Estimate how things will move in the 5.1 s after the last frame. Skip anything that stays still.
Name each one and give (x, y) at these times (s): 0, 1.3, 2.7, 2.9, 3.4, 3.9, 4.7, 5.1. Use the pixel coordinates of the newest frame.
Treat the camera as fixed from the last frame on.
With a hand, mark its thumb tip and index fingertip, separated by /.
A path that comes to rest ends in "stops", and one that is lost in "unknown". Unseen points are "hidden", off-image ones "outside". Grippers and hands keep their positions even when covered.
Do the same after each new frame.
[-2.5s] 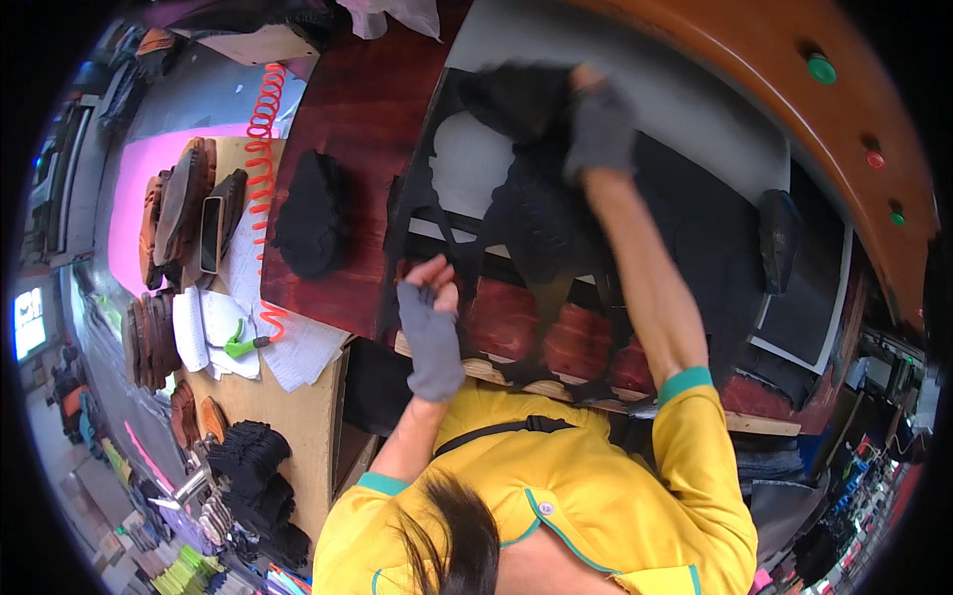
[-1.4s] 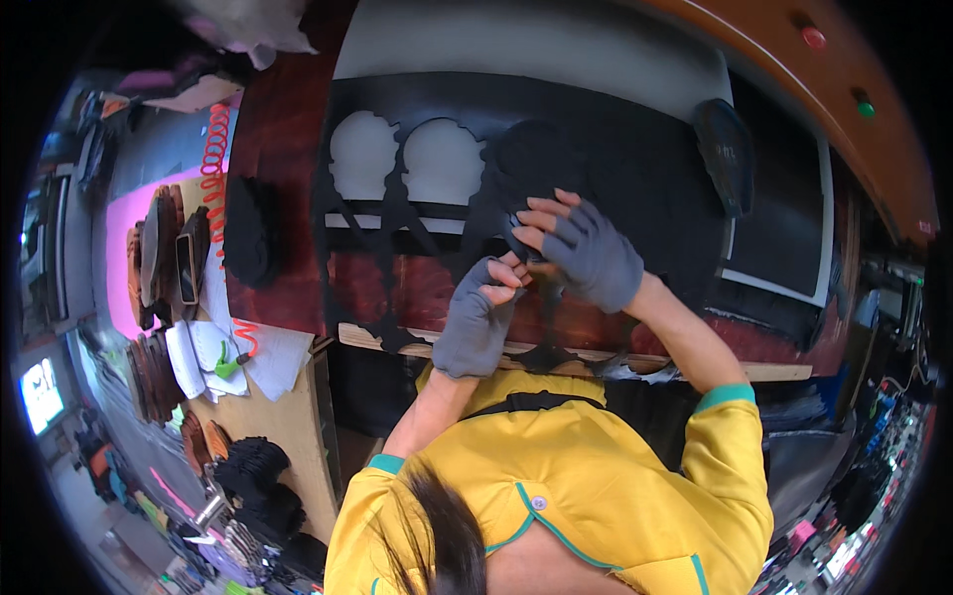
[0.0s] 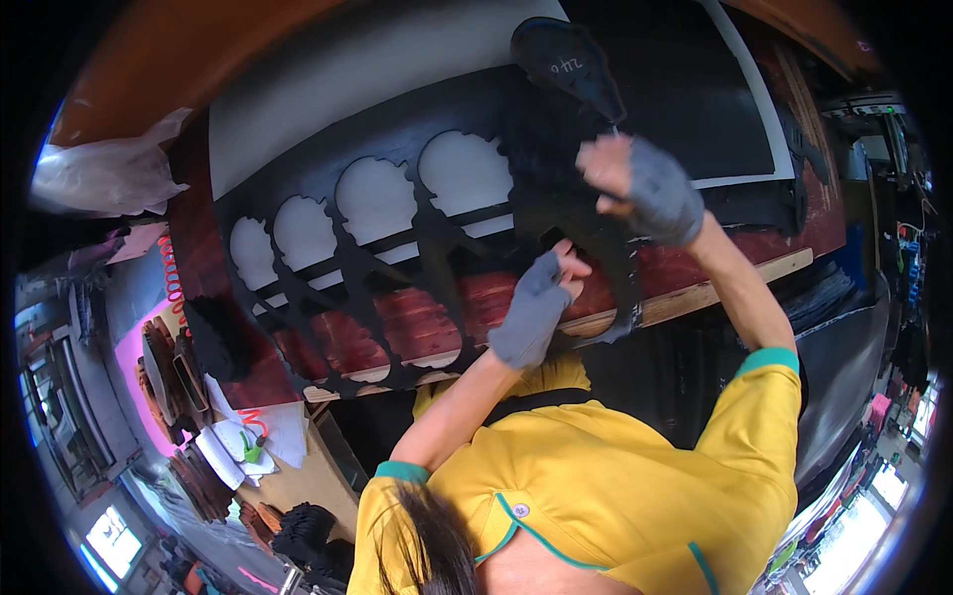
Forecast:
stack of black cut sole pieces: (217, 336) (217, 336) (220, 344) (217, 339) (225, 379) (239, 409) (302, 491) (273, 504)
small bunch of black cut sole pieces: (558, 201) (295, 316) hidden hidden hidden hidden hidden hidden
left hand: (571, 289)/(578, 275) (275, 339)/(258, 341) (211, 365)/(236, 350) (230, 350)/(238, 351) (266, 388)/(223, 394) (277, 407)/(248, 415) (306, 495)/(309, 480) (390, 496)/(395, 489)
right hand: (594, 200)/(586, 167) (438, 175)/(431, 176) (219, 321)/(231, 287) (225, 319)/(235, 286) (219, 316)/(216, 300) (219, 354)/(215, 339) (311, 471)/(318, 462) (281, 490)/(282, 480)

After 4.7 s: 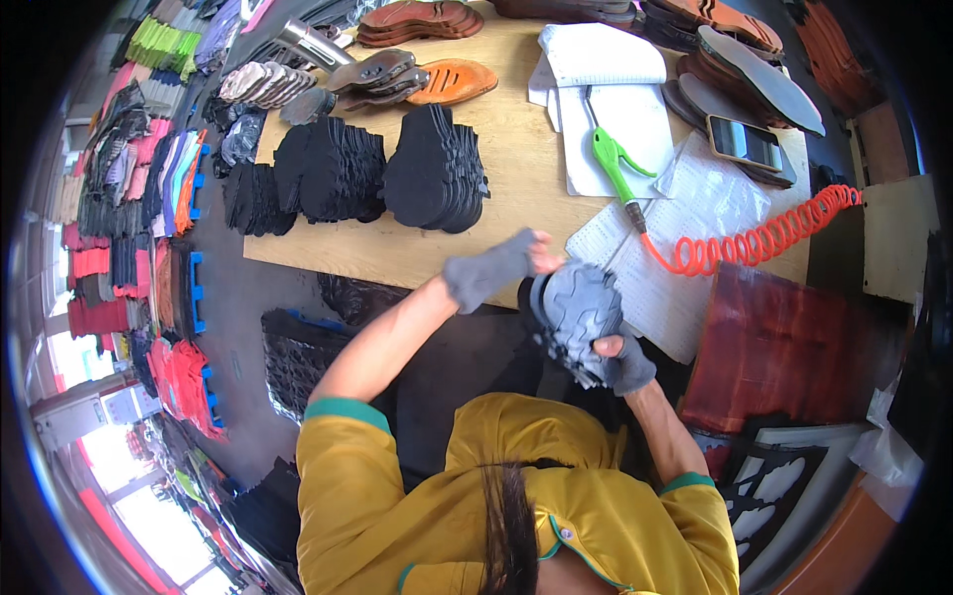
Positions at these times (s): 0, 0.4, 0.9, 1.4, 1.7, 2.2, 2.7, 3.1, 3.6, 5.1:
black rubber sheet with cut-out holes: (767, 483) (767, 483) (767, 483) (767, 483) (767, 483) (767, 483) (767, 483) (767, 483) (718, 587) (690, 514)
stack of black cut sole pieces: (575, 317) (521, 150) (520, 158) (521, 157) (515, 159) (513, 162) (513, 162) (513, 162) (513, 162) hidden
left hand: (544, 275)/(546, 254) (463, 321)/(466, 320) (476, 309)/(478, 310) (431, 268)/(429, 260) (417, 227)/(420, 216) (440, 290)/(450, 292) (561, 354)/(558, 351) (629, 428)/(638, 424) (720, 426)/(740, 399) (801, 406)/(782, 396)
right hand: (596, 345)/(575, 299) (533, 170)/(534, 156) (518, 177)/(551, 179) (524, 173)/(554, 162) (507, 180)/(556, 171) (550, 237)/(554, 232) (605, 348)/(612, 342) (643, 442)/(653, 445) (697, 590)/outside outside

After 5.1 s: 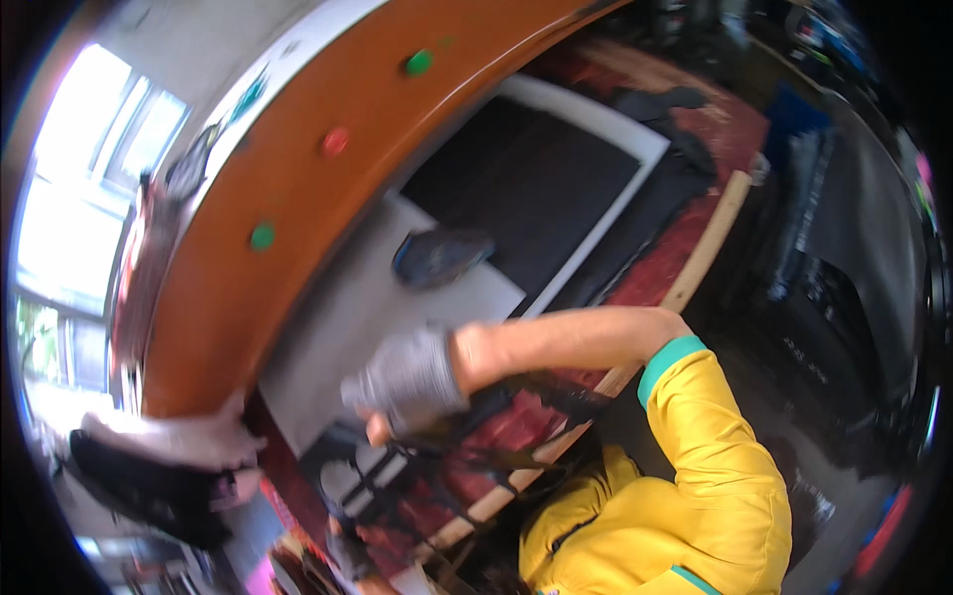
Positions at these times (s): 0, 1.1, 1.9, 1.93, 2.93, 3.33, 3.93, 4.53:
black rubber sheet with cut-out holes: (439, 454) (709, 469) (832, 578) (820, 564) (770, 512) stops
left hand: (323, 514)/(340, 513) (714, 454)/(713, 454) unknown
right hand: (389, 437)/(389, 403) (783, 587)/(787, 585) unknown

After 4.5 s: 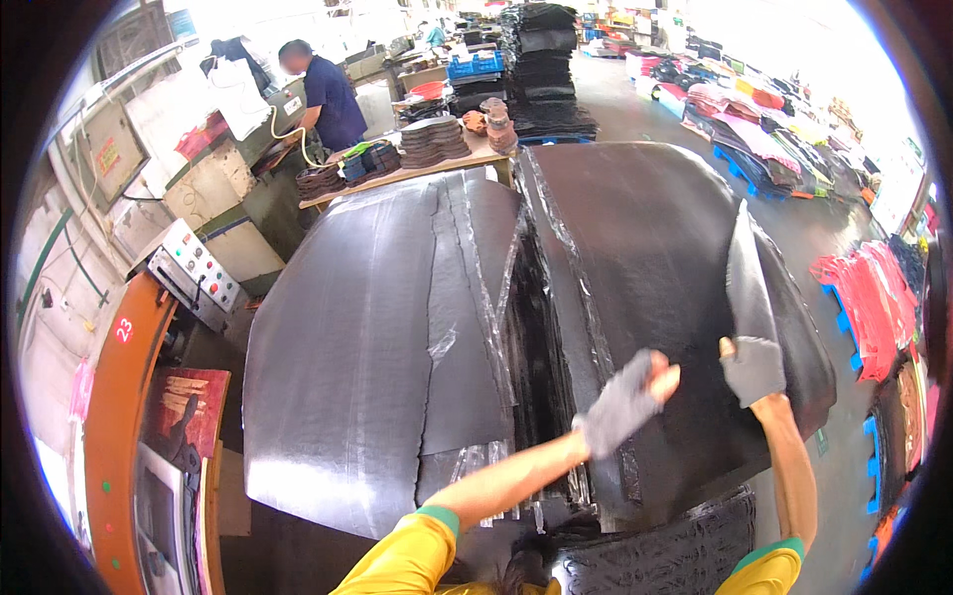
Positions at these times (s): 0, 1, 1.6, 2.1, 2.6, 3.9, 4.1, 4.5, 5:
large glossy black rubber sheet: (677, 312) (680, 295) (558, 321) (524, 304) (415, 375) (377, 425) (353, 482) (322, 561) outside
left hand: (678, 381)/(662, 373) (628, 324)/(622, 304) (432, 447)/(431, 427) (411, 317)/(419, 301) (294, 504)/(293, 474) (261, 515)/(266, 508) (274, 591)/(275, 576) outside unknown
right hand: (723, 339)/(737, 357) (624, 383)/(648, 389) (461, 501)/(486, 488) (384, 422)/(411, 431) (315, 560)/(326, 539) (472, 405)/(485, 395) (462, 465)/(460, 452) (372, 567)/(367, 530) outside/(217, 575)

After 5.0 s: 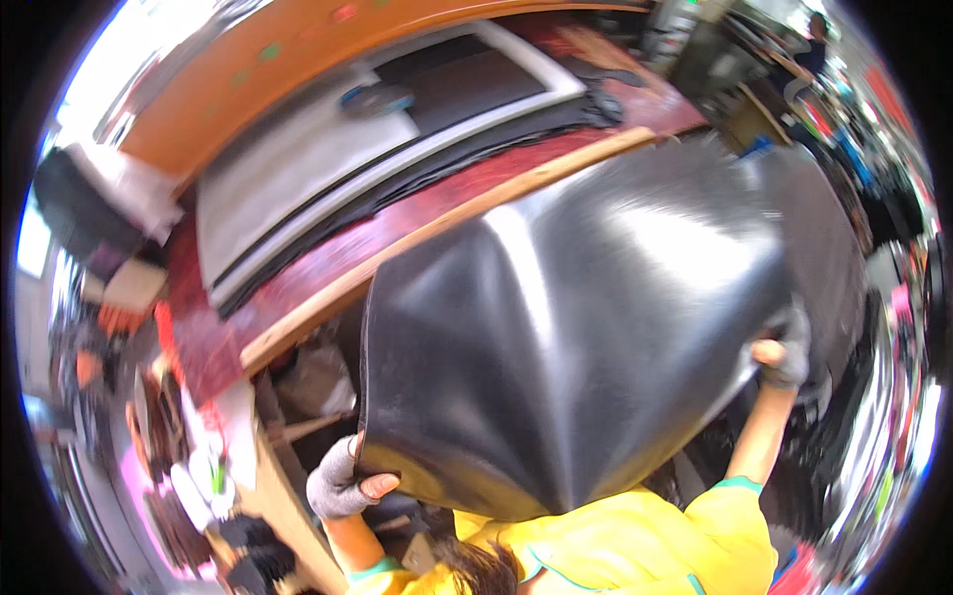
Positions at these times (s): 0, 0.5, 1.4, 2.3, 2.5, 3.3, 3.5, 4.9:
blue metal cutting die marked 240: (375, 101) hidden hidden hidden hidden (400, 108) (420, 104) (367, 129)
large glossy black rubber sheet: (573, 327) (352, 245) (348, 233) (334, 206) (336, 202) (318, 192) (318, 192) (325, 177)
left hand: (394, 490)/(389, 437) (240, 402)/(218, 377) (224, 298)/(212, 310) (250, 243)/(229, 235) (275, 241)/(252, 231) (272, 230)/(254, 225) (274, 230)/(255, 224) (278, 241)/(253, 235)
right hand: (751, 345)/(761, 278) (468, 141)/(465, 101) (415, 95)/(438, 65) (407, 118)/(430, 113) (409, 121)/(412, 124) (394, 111)/(395, 92) (428, 129)/(440, 88) (375, 152)/(383, 111)

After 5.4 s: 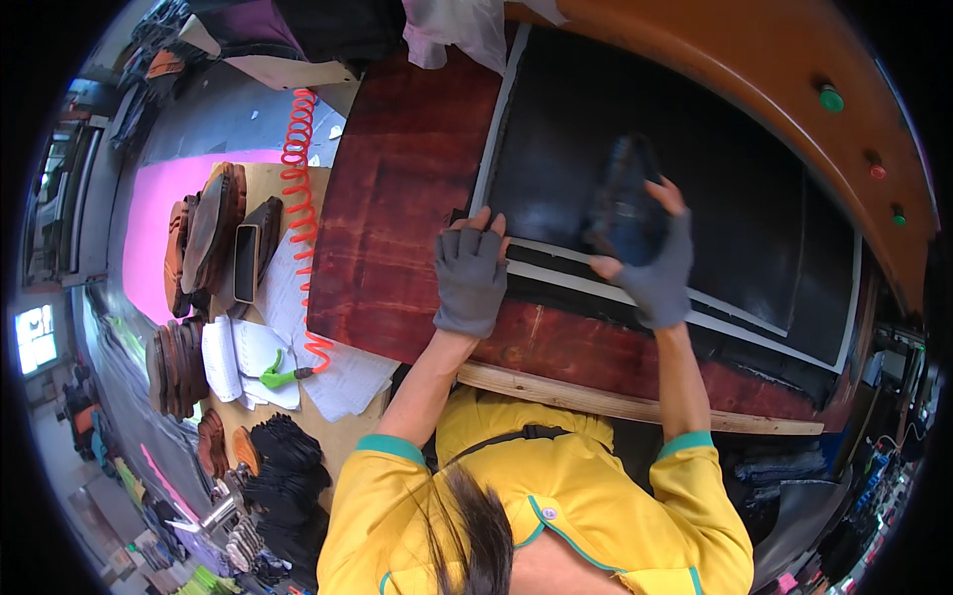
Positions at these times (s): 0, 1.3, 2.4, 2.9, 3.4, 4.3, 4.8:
blue metal cutting die marked 240: (625, 201) (554, 116) hidden (566, 67) (531, 121) (622, 157) (633, 82)
red sliding press table with wooden handle: (573, 345) (573, 345) (616, 222) (625, 216) (634, 259) (634, 259) (711, 193)
left hand: (503, 243)/(499, 221) (533, 170)/(509, 142) (613, 220)/(605, 208) (604, 244)/(601, 236) (505, 170)/(491, 140) (563, 209)/(566, 188) (597, 176)/(597, 148)
right hand: (602, 258)/(648, 190) (548, 172)/(590, 112) (635, 227)/(646, 219) (633, 238)/(648, 252) (525, 164)/(550, 89) (609, 217)/(661, 165) (751, 80)/(841, 110)

